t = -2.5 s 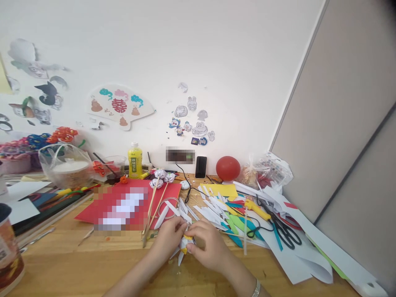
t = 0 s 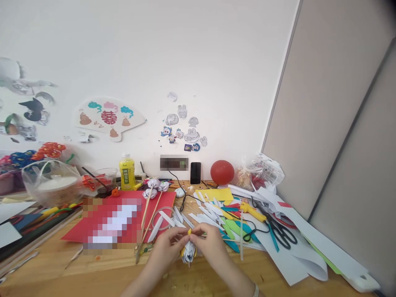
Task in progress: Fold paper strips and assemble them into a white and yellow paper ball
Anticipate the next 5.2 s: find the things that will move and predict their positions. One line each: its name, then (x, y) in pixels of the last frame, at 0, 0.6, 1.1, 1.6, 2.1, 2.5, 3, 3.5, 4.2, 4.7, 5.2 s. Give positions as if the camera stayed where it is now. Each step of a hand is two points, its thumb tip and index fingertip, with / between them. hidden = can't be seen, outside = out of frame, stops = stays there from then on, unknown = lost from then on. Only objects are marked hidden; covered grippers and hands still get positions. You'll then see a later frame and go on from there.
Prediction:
white and yellow paper ball: (188, 252) (191, 244) (189, 259) (188, 266) (188, 267) (188, 268) (189, 270) (187, 264) (181, 253) stops
left hand: (190, 235)/(191, 232) (189, 236)/(190, 232) (189, 245)/(186, 243) (191, 252)/(186, 250) (191, 252)/(185, 250) (192, 252)/(183, 252) (188, 255)/(185, 254) (192, 240)/(188, 250) (181, 230)/(179, 239) (181, 228)/(177, 238) (180, 227)/(177, 239)
right hand: (191, 236)/(190, 235) (193, 234)/(192, 234) (187, 242)/(191, 241) (187, 254)/(190, 247) (184, 254)/(190, 245) (184, 255)/(190, 247) (189, 259)/(190, 251) (186, 251)/(187, 246) (185, 243)/(179, 242) (185, 244)/(177, 243) (182, 254)/(178, 246)

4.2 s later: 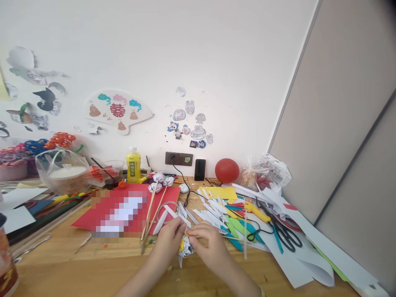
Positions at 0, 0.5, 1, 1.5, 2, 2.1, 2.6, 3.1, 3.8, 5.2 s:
white and yellow paper ball: (185, 247) (184, 246) (184, 247) (185, 246) (184, 247) (185, 248) (184, 243) (186, 248) (185, 247) (194, 242)
left hand: (186, 225)/(184, 234) (186, 222)/(182, 233) (185, 222)/(182, 233) (185, 223)/(186, 233) (185, 222)/(183, 234) (186, 221)/(184, 234) (180, 222)/(183, 227) (184, 227)/(186, 234) (186, 221)/(185, 231) (194, 230)/(196, 230)
right hand: (190, 237)/(184, 236) (190, 238)/(182, 237) (187, 249)/(183, 240) (190, 250)/(182, 237) (181, 255)/(181, 239) (182, 255)/(180, 240) (188, 256)/(185, 236) (178, 270)/(184, 239) (180, 260)/(180, 238) (197, 228)/(198, 228)

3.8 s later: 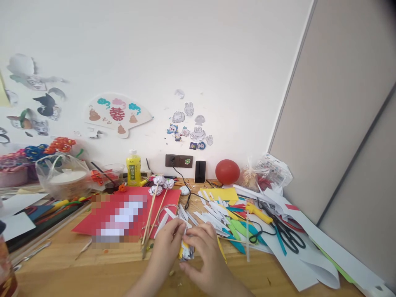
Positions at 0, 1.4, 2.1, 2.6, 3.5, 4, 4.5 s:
white and yellow paper ball: (186, 251) (196, 245) (195, 245) (195, 243) (195, 244) (193, 254) (195, 258)
left hand: (187, 224)/(186, 235) (195, 233)/(197, 233) (193, 234)/(195, 234) (194, 234)/(198, 231) (192, 235)/(192, 240) (192, 239)/(190, 244) (194, 243)/(192, 243)
right hand: (182, 264)/(181, 242) (198, 231)/(199, 230) (199, 232)/(199, 232) (198, 234)/(196, 231) (197, 234)/(196, 238) (194, 236)/(195, 237) (193, 240)/(195, 237)

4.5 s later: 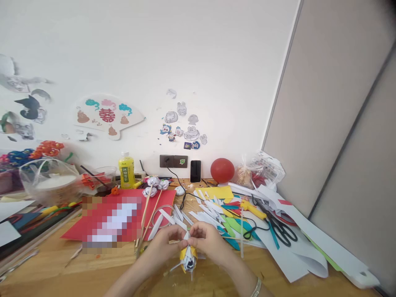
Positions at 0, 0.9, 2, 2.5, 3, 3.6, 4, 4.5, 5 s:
white and yellow paper ball: (189, 258) (186, 266) (184, 259) (186, 259) (181, 252) (177, 250) (178, 250) (177, 251) (177, 247)
left hand: (188, 243)/(186, 244) (187, 249)/(183, 252) (187, 234)/(182, 243) (189, 233)/(184, 242) (184, 225)/(181, 236) (181, 223)/(178, 234) (180, 222)/(177, 234) stops
right hand: (187, 241)/(189, 237) (188, 251)/(187, 248) (189, 244)/(186, 244) (185, 241)/(182, 244) (185, 245)/(178, 242) (183, 250)/(174, 242) (185, 245)/(176, 243) (187, 245)/(175, 241) (180, 255)/(174, 235)

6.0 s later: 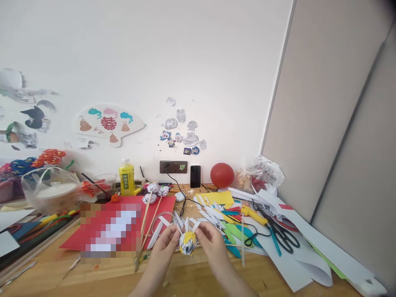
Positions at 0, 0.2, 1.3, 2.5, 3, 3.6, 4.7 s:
white and yellow paper ball: (187, 243) (189, 243) (190, 258) (189, 271) (189, 267) (183, 255) (180, 256)
left hand: (183, 228)/(183, 232) (183, 229)/(185, 225) (188, 242)/(187, 249) (185, 255)/(186, 255) (189, 241)/(187, 251) (184, 232)/(179, 243) (180, 231)/(179, 239)
right hand: (195, 228)/(193, 231) (195, 229)/(194, 229) (192, 243)/(191, 242) (190, 256)/(189, 252) (189, 249)/(184, 243) (189, 242)/(181, 241) (188, 252)/(178, 241)

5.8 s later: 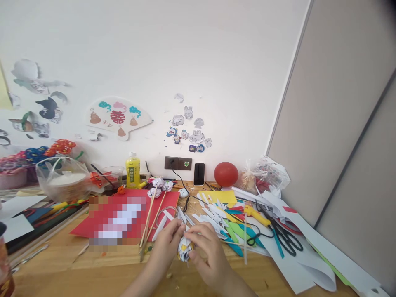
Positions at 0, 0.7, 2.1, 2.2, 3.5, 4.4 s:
white and yellow paper ball: (186, 249) (185, 245) (194, 249) (194, 252) (194, 272) (188, 258)
left hand: (185, 224)/(183, 234) (186, 224)/(181, 234) (192, 235)/(191, 241) (194, 236)/(190, 244) (192, 255)/(193, 259) (188, 232)/(187, 242)
right hand: (189, 256)/(181, 240) (181, 257)/(183, 232) (196, 235)/(190, 231) (196, 235)/(193, 234) (196, 257)/(198, 255) (190, 248)/(186, 251)

